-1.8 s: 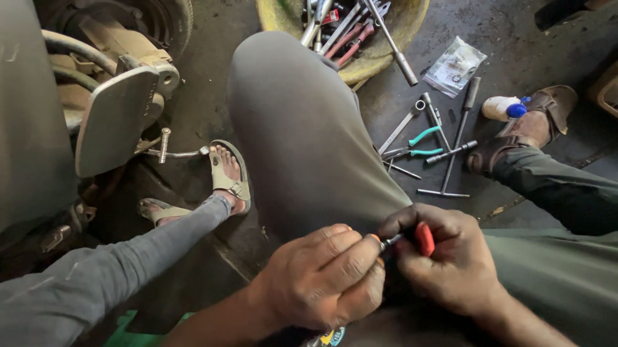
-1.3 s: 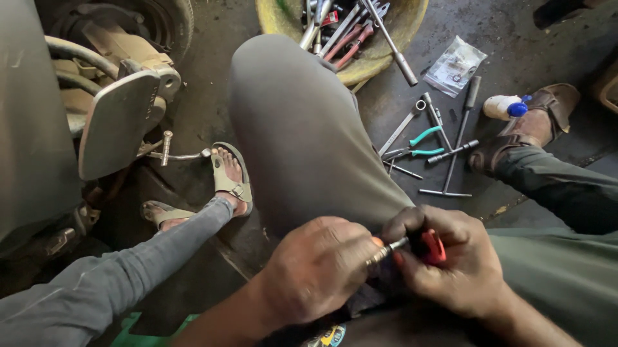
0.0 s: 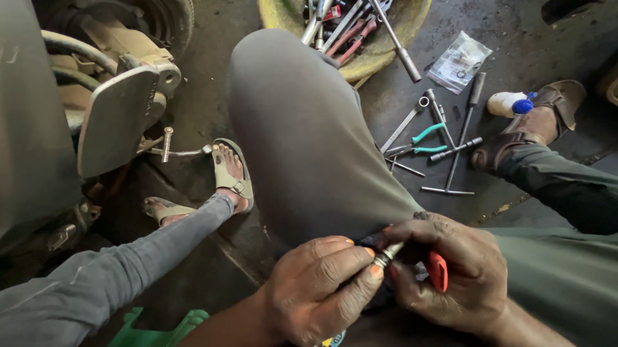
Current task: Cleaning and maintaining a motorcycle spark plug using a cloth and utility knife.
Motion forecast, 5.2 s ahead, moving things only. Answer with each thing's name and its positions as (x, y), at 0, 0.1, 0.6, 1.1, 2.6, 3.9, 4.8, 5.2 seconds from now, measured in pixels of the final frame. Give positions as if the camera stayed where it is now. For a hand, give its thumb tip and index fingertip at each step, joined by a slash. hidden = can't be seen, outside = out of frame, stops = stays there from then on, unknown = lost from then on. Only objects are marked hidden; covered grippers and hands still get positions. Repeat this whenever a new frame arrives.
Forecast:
spark plug: (384, 258) (384, 258) (384, 257) (379, 253) (379, 255) (319, 219) stops
red utility knife: (437, 271) (438, 271) (438, 268) (435, 274) (428, 262) (354, 233) (359, 232) (362, 235)
left hand: (370, 274)/(377, 269) (372, 276)/(378, 270) (376, 273)/(379, 268) (373, 269)/(361, 244) (381, 278)/(371, 254) (324, 233)/(304, 230) (328, 232)/(312, 225) (329, 233)/(316, 230)
right hand: (393, 261)/(393, 232) (393, 261)/(395, 232) (392, 264)/(392, 240) (393, 258)/(397, 236) (387, 261)/(388, 244) (362, 245)/(349, 212) (368, 249)/(351, 216) (371, 251)/(357, 227)

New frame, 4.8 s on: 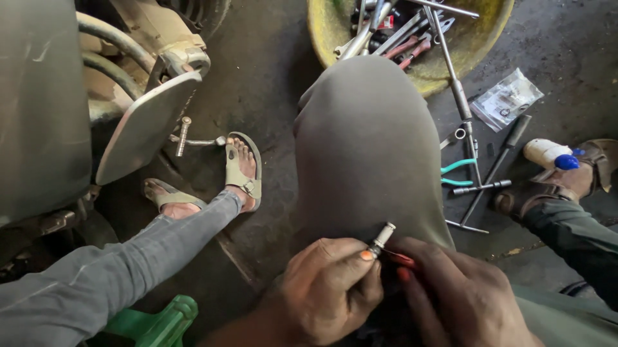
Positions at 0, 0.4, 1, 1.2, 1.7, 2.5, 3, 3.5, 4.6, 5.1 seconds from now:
spark plug: (378, 245) (376, 249) (381, 249) (381, 256) (386, 261) (543, 213) outside outside outside outside
red utility knife: (400, 259) (399, 261) (418, 262) (422, 261) (430, 261) (577, 218) outside outside (616, 229) (585, 217)
left hand: (378, 260)/(368, 253) (379, 261)/(371, 258) (378, 264)/(370, 254) (380, 268)/(371, 261) (380, 274)/(373, 269) (538, 274)/(565, 247) outside outside (616, 209)/outside outside
right hand: (406, 279)/(394, 241) (406, 281)/(394, 250) (395, 268)/(402, 242) (393, 263)/(407, 230) (396, 273)/(400, 240) (525, 231)/(544, 202) outside outside (606, 238)/outside (581, 235)/(615, 184)

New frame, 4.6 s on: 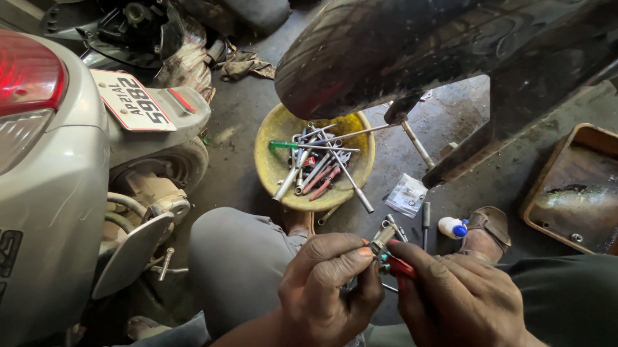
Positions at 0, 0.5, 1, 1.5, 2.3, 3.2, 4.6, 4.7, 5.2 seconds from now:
spark plug: (377, 244) (376, 242) (377, 247) (376, 244) (371, 235) (365, 235) (377, 248) stops
red utility knife: (400, 266) (396, 263) (393, 264) (401, 271) (391, 253) (387, 245) (416, 247) (416, 249) (418, 241)
left hand: (376, 256)/(363, 254) (375, 252)/(365, 251) (371, 259)/(365, 254) (369, 258)/(369, 252) (362, 251)/(353, 239) (363, 256)/(362, 245) (370, 279)/(373, 268) (371, 283)/(375, 272) (375, 261)/(364, 247)
right hand: (404, 273)/(401, 236) (402, 274)/(398, 241) (403, 278)/(387, 254) (399, 270)/(397, 283) (395, 265)/(388, 240) (391, 260)/(382, 250) (387, 260)/(390, 223) (385, 262)/(385, 229) (391, 251)/(390, 231)

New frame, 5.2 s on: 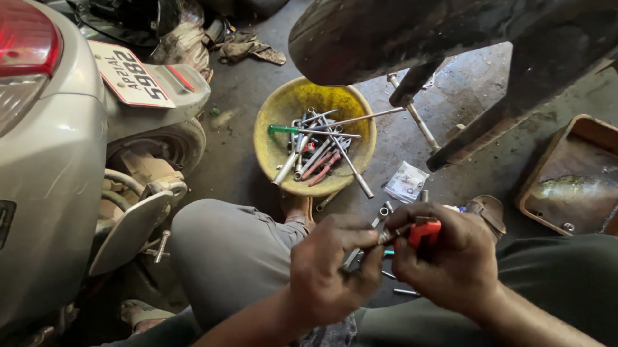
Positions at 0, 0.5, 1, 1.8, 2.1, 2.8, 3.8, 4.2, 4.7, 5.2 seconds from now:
spark plug: (384, 237) (383, 239) (381, 241) (379, 240) (382, 242) (390, 247) (383, 245) (384, 250) (389, 249) (371, 227)
red utility knife: (423, 231) (426, 238) (427, 238) (437, 238) (433, 241) (429, 254) (423, 256) (428, 264) (420, 259) (418, 232)
left hand: (380, 250)/(371, 235) (379, 261)/(371, 249) (382, 266)/(375, 253) (373, 257)/(365, 236) (377, 263)/(369, 241) (385, 270)/(380, 251) (374, 259)/(366, 243) (379, 269)/(373, 257) (382, 269)/(380, 253) (365, 244)/(361, 228)
right hand: (395, 241)/(395, 221) (391, 241)/(389, 217) (392, 247)/(388, 223) (396, 243)/(395, 216) (392, 243)/(395, 211) (393, 250)/(393, 227) (389, 245)/(387, 225) (390, 255)/(385, 228) (392, 250)/(386, 230) (411, 239)/(403, 217)

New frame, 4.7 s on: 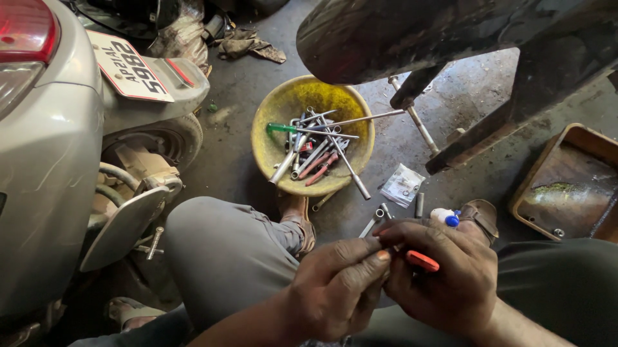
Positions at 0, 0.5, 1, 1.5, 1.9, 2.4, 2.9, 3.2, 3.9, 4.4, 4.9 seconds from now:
spark plug: (391, 250) (373, 228) (361, 223) (360, 221) (357, 225) (356, 227) (355, 228) (356, 232) (365, 219) (358, 216) (358, 218)
red utility knife: (422, 261) (419, 233) (388, 241) (385, 244) (383, 246) (384, 246) (380, 246) (377, 248) (383, 237) (383, 236) (378, 237)
left hand: (384, 270)/(383, 254) (366, 244)/(363, 228) (355, 239)/(345, 222) (355, 239)/(345, 222) (355, 242)/(342, 225) (352, 241)/(340, 226) (352, 241)/(341, 227) (348, 243)/(342, 232) (351, 236)/(351, 223) (353, 231)/(341, 219) (355, 231)/(343, 226)
right hand: (394, 251)/(388, 231) (412, 240)/(404, 219) (389, 250)/(388, 225) (382, 250)/(387, 232) (381, 250)/(383, 234) (379, 252)/(381, 234) (378, 253)/(382, 234) (381, 258)/(379, 239) (386, 245)/(383, 230) (378, 244)/(384, 226) (378, 245)/(383, 228)

